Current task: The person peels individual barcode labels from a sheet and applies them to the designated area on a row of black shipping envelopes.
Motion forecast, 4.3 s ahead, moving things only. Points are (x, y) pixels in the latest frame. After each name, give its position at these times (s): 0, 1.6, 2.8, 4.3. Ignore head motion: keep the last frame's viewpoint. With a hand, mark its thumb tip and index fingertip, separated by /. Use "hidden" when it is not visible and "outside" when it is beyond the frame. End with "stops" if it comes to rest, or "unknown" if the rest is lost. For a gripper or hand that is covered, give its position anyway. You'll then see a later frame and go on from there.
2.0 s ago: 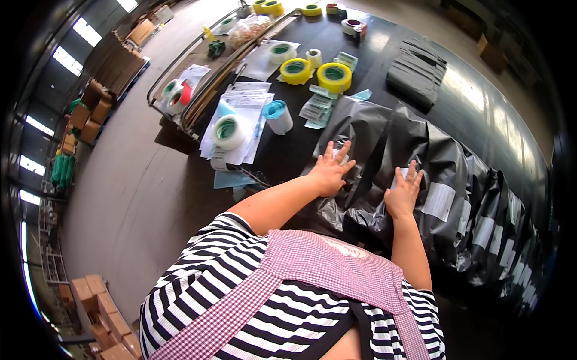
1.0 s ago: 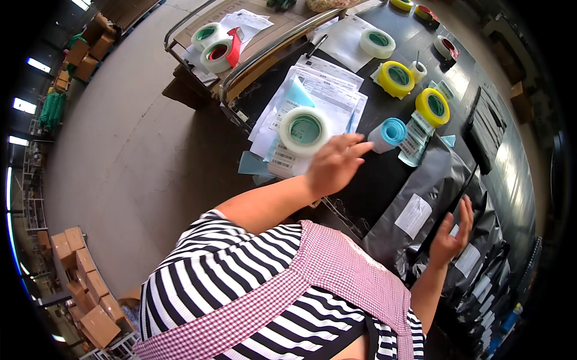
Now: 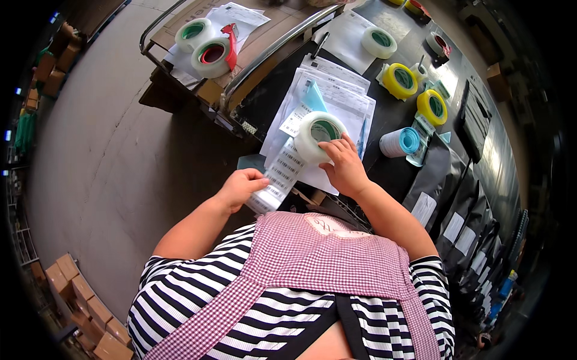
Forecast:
long strip of barcode labels: (279, 177) (344, 157) (349, 156) (320, 136)
left hand: (268, 181)/(267, 183) (279, 176)/(254, 171) (273, 169)/(251, 163) (245, 48)/(242, 42)
right hand: (323, 167)/(319, 147) (373, 138)/(359, 129) (375, 156)/(359, 135) (359, 203)/(354, 197)

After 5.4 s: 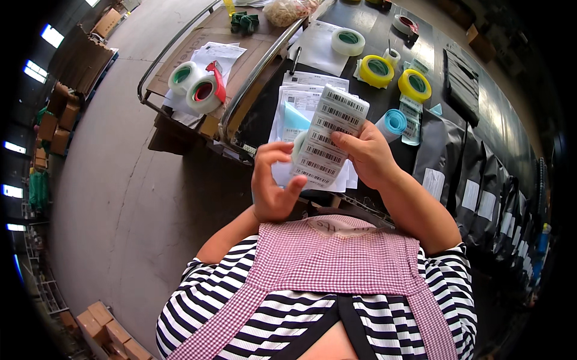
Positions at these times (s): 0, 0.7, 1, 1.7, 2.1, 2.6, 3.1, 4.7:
long strip of barcode labels: (328, 139) (340, 143) (342, 145) (237, 131) (281, 148) (285, 147) (287, 148) (309, 111)
blue pen: (353, 135) (353, 135) (353, 135) (353, 135) (352, 123) (379, 124) (371, 103) hidden
left hand: (308, 179)/(287, 160) (317, 164)/(318, 158) (317, 164)/(319, 160) (218, 143)/(215, 141) (278, 147)/(278, 143) (286, 148)/(287, 148) (292, 152)/(293, 150) (298, 107)/(304, 101)
right hand: (332, 133)/(325, 121) (339, 145)/(333, 128) (343, 145)/(335, 129) (373, 175)/(371, 166) (355, 144)/(349, 137) (357, 129)/(363, 123) (351, 102)/(351, 100) (337, 134)/(334, 128)

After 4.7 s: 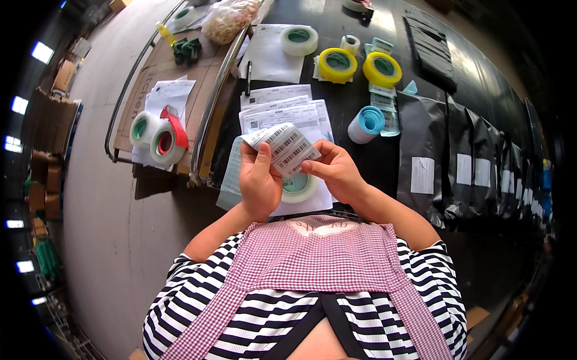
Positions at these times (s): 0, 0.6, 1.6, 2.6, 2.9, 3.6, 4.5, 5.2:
long strip of barcode labels: (270, 147) (366, 228) (432, 230) (414, 219) (414, 219) (415, 217) (438, 227) (446, 211)
small barcode label: hidden hidden (462, 227) (421, 145) stops
small barcode label: hidden hidden hidden hidden hidden hidden (465, 209) (482, 162)
left hand: (257, 147)/(262, 137) (384, 206)/(381, 202) (432, 208)/(427, 209) (419, 209)/(416, 206) (420, 209)/(417, 205) (423, 203)/(420, 199) (452, 206)/(455, 194) (462, 195)/(457, 190)
right hand: (306, 164)/(303, 156) (392, 209)/(392, 188) (456, 225)/(459, 226) (418, 147)/(417, 136) (417, 151)/(417, 137) (430, 130)/(432, 118) (452, 211)/(456, 195) (473, 160)/(473, 157)

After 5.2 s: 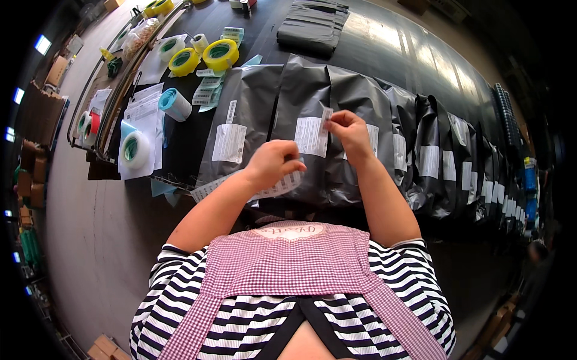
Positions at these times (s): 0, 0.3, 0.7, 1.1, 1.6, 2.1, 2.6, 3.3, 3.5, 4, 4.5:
long strip of barcode labels: (266, 187) (269, 207) (270, 208) (272, 208) (275, 207) (287, 186) (304, 175) (279, 171) (280, 172) (284, 173) (302, 172)
small barcode label: (325, 119) (313, 104) stops
small barcode label: hidden hidden hidden hidden hidden hidden (333, 156) (356, 113) (355, 114) (358, 117) (363, 114)
left hand: (303, 169)/(291, 163) (319, 191)/(312, 181) (318, 191)/(310, 183) (318, 191)/(310, 183) (319, 187)/(311, 180) (319, 160)/(314, 157) (327, 159)/(319, 153) (360, 193)/(355, 185) (361, 193)/(354, 185) (362, 191)/(354, 185) (375, 163)/(368, 160)
right hand: (325, 123)/(326, 119) (313, 108)/(319, 94) (314, 108)/(320, 95) (311, 117)/(319, 97) (321, 91)/(330, 84) (321, 168)/(325, 159) (335, 164)/(337, 160) (355, 115)/(357, 112) (355, 115)/(357, 112) (355, 104)/(369, 90) (376, 169)/(378, 161)

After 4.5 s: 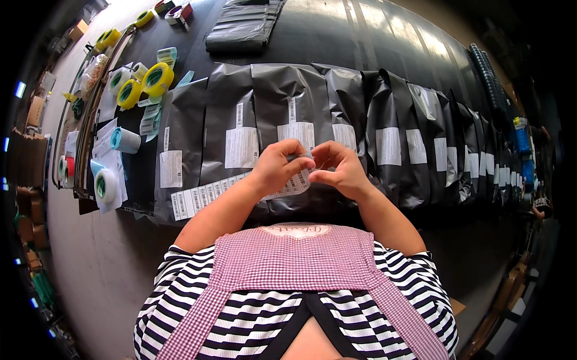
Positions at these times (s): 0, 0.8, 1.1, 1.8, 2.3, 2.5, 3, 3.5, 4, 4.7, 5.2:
long strip of barcode labels: (230, 189) (259, 170) (265, 167) (271, 164) (273, 161) (274, 163) (283, 164) (324, 192) (311, 183) (336, 187) (335, 188)
small barcode label: hidden (332, 151) (352, 111) (334, 113) (334, 113) (333, 116) (338, 113) stops
small barcode label: hidden hidden hidden hidden hidden hidden hidden (360, 167) (380, 168) (393, 105) (381, 117)
left hand: (311, 164)/(304, 161) (332, 155)/(314, 152) (339, 152)/(331, 150) (342, 178)/(340, 170) (343, 179)/(343, 172) (344, 179)/(345, 171) (343, 162)/(336, 159) (355, 169)/(352, 158) (373, 171)/(366, 166) (399, 194)/(394, 188) (398, 194)/(393, 186)
right hand: (309, 173)/(314, 162) (339, 155)/(339, 155) (355, 110)/(356, 107) (333, 120)/(336, 111) (331, 122)/(339, 98) (331, 105)/(343, 86) (347, 174)/(346, 159) (356, 183)/(363, 166) (382, 173)/(385, 174) (394, 104)/(392, 103) (380, 120)/(381, 118)

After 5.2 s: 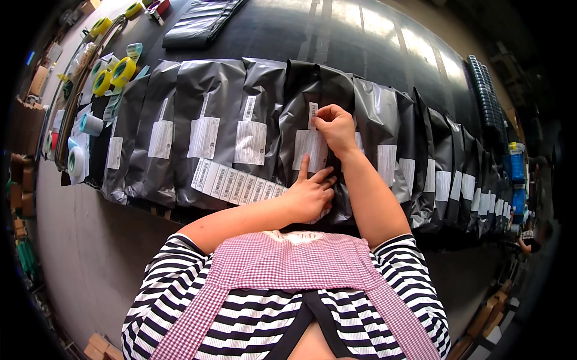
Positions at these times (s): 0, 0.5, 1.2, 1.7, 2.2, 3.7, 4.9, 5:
long strip of barcode labels: (251, 188) (251, 189) (254, 198) (317, 195) (315, 200) hidden (325, 214) (325, 214)
small barcode label: hidden hidden hidden hidden (348, 176) (352, 117) stops
left hand: (327, 205)/(324, 196) (328, 207)/(325, 194) (323, 196)/(313, 189) (341, 180)/(326, 174) (342, 177)/(338, 169) unknown
right hand: (313, 118)/(316, 116) (312, 122)/(315, 119) (335, 131)/(334, 129) (342, 188)/(341, 186) (350, 189)/(352, 177) (351, 119)/(352, 117) (350, 123)/(352, 120) (350, 123)/(352, 120)

